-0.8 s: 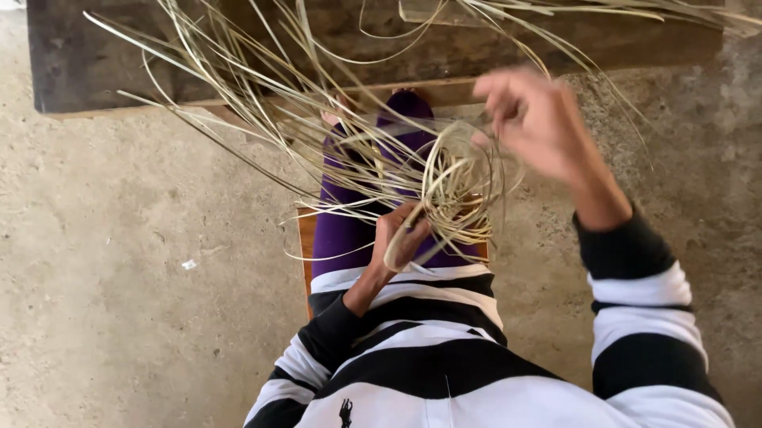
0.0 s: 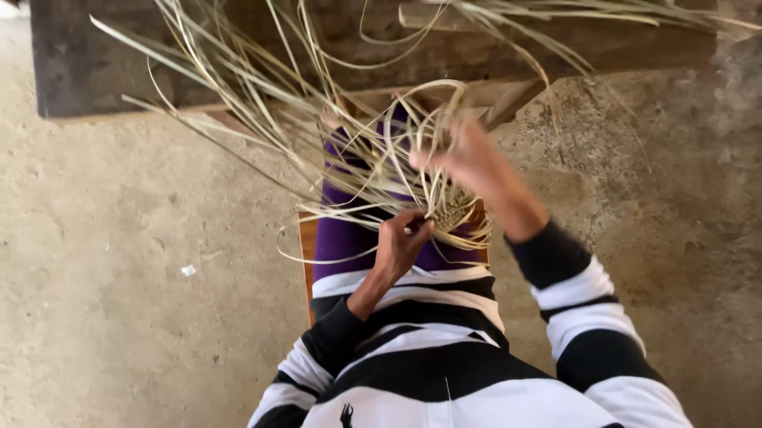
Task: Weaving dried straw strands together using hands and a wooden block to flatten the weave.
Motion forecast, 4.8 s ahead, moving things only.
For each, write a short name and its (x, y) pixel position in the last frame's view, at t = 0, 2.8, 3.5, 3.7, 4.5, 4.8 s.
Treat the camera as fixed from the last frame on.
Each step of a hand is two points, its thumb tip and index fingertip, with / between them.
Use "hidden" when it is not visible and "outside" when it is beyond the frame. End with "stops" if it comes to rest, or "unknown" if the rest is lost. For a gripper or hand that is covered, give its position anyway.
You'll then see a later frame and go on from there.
straw weaving with long loose strands: (435, 202) (421, 199) (418, 202) (411, 202) stops
left hand: (430, 223)/(428, 216) (44, 178)/(48, 177) (419, 217)/(419, 214) (416, 217)/(420, 215) (416, 212)/(404, 235) (412, 219)/(418, 215)
right hand: (411, 159)/(425, 138) (437, 220)/(453, 195) (405, 200)/(422, 197) (420, 211)/(432, 214) (420, 215)/(416, 221) (403, 209)/(414, 203)

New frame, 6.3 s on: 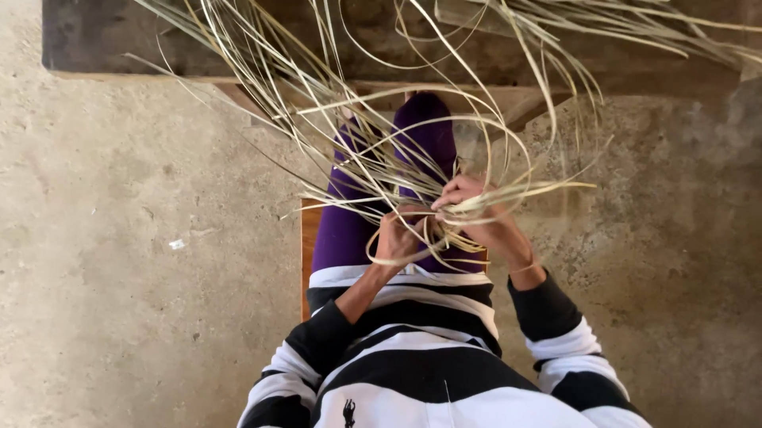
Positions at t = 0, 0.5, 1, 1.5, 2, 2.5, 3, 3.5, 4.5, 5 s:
left hand: (432, 217)/(435, 214) (442, 219)/(441, 215) (436, 218)/(439, 217) (437, 221)/(442, 216) (437, 219)/(444, 214) (438, 217)/(442, 219) (441, 215)/(443, 215) (446, 218)/(446, 215) (444, 232)/(445, 222) (445, 226)/(443, 219)
right hand: (439, 218)/(436, 211) (435, 213)/(443, 205) (446, 218)/(449, 206) (443, 231)/(441, 226) (441, 224)/(441, 223) (427, 217)/(442, 200) (457, 238)/(453, 228) (450, 220)/(445, 207) (445, 214)/(447, 218) (449, 217)/(445, 205)

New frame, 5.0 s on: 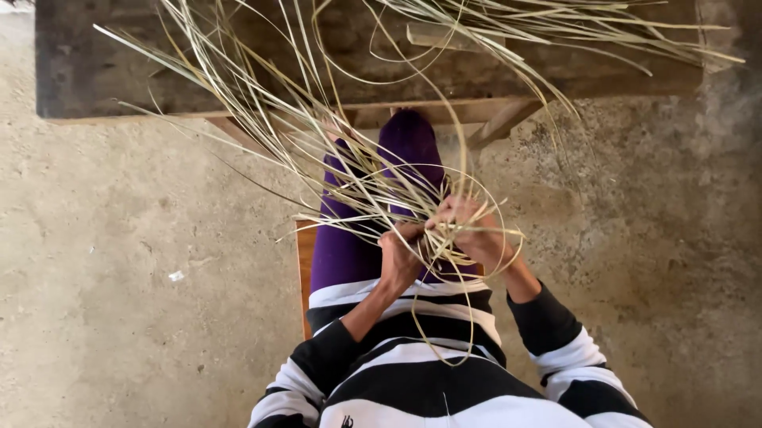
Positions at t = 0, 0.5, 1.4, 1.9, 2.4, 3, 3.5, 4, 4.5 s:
straw weaving with long loose strands: (426, 214) (431, 216) (441, 216) (434, 211) (447, 220) (444, 214) (457, 210) (457, 209) (445, 212)
left hand: (436, 237)/(434, 230) (429, 237)/(434, 228) (433, 232)/(437, 231) (438, 238)/(436, 230) (438, 228)/(434, 230) (433, 234)/(434, 220) (450, 213)/(452, 211) (444, 217)/(448, 207) (436, 227)/(440, 220)
right hand: (437, 228)/(432, 216) (440, 239)/(436, 228) (444, 241)/(446, 248) (434, 221)/(439, 223) (450, 266)/(459, 237) (418, 291)/(441, 241) (444, 256)/(445, 252) (445, 238)/(449, 232) (432, 241)/(449, 225)

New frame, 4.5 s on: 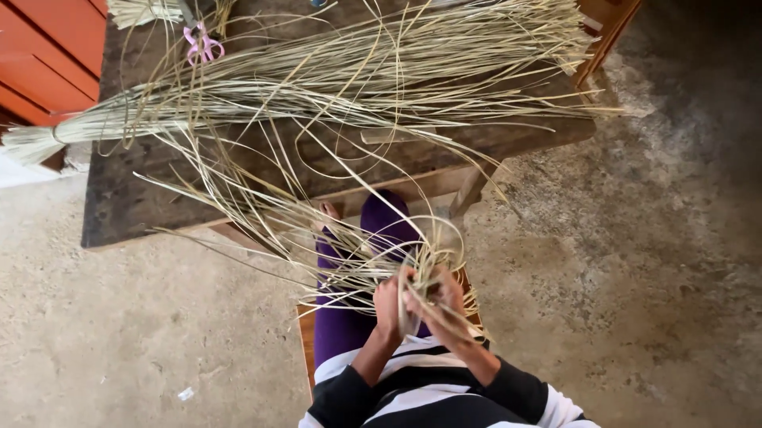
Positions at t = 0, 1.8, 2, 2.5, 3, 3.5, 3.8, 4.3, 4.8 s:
straw weaving with long loose strands: (414, 269) (409, 278) (413, 280) (408, 288) (409, 288) (410, 285) (411, 282) (406, 277) (395, 274)
left hand: (413, 285)/(415, 279) (416, 282)/(406, 286) (416, 291)/(407, 281) (321, 201)/(315, 200) (196, 151)/(156, 151) (417, 299)/(410, 305) (420, 286)/(413, 296) (419, 283)/(412, 292) (407, 282)/(405, 286)
right hand: (403, 294)/(416, 278) (407, 346)/(422, 331) (403, 316)/(421, 325) (414, 316)/(425, 328) (411, 315)/(425, 326) (412, 312)/(422, 324) (406, 305)/(417, 318) (418, 304)/(421, 305) (402, 274)/(402, 276)

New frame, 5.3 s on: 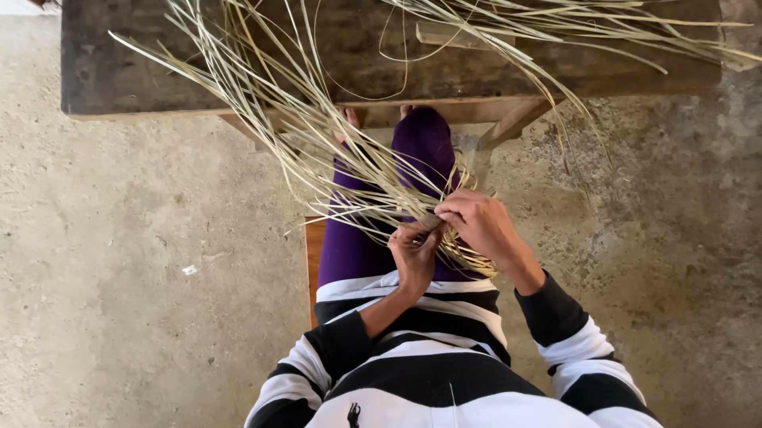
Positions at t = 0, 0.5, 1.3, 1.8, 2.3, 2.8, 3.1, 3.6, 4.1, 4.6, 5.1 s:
straw weaving with long loose strands: (426, 212) (426, 214) (455, 218) (439, 217) (444, 225) (425, 247) (421, 244) (432, 251) (445, 229) (461, 230) (465, 232)
left hand: (444, 224)/(440, 232) (447, 228)/(440, 237) (449, 221)/(443, 216) (430, 204)/(428, 198) (296, 231)/(290, 232) (409, 190)/(405, 200) (406, 146)/(401, 150) (307, 24)/(307, 60) (440, 208)/(438, 209) (452, 219)/(446, 217) (454, 225)/(451, 227)
right hand: (440, 214)/(440, 217) (438, 219)/(438, 221) (275, 391)/(250, 386) (435, 256)/(446, 257) (439, 250)/(455, 270) (420, 292)/(428, 300) (431, 295)/(431, 301) (430, 286)/(433, 295) (439, 260)/(443, 272) (442, 261)/(446, 275) (444, 265)/(447, 276)

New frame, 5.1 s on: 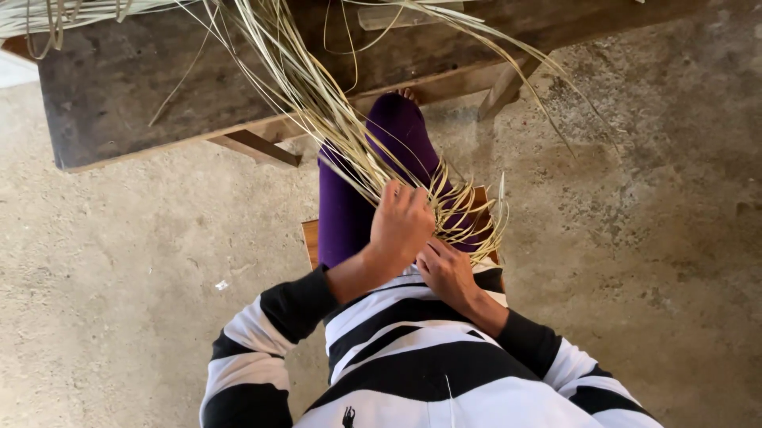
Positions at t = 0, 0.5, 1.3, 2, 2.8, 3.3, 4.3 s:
straw weaving with long loose strands: (438, 219) (416, 220) (419, 212) (418, 216) (411, 217) (408, 218) (423, 217)
left hand: (423, 214)/(420, 217) (396, 232)/(384, 231) (410, 229)/(409, 229) (401, 229)/(404, 233) (413, 233)/(416, 234) (417, 237)/(419, 237) (421, 236)/(423, 239)
right hand: (425, 254)/(428, 265) (422, 254)/(427, 263) (419, 259)/(435, 252) (425, 248)/(435, 247) (433, 228)/(414, 226) (411, 239)/(411, 241) (422, 229)/(425, 226)

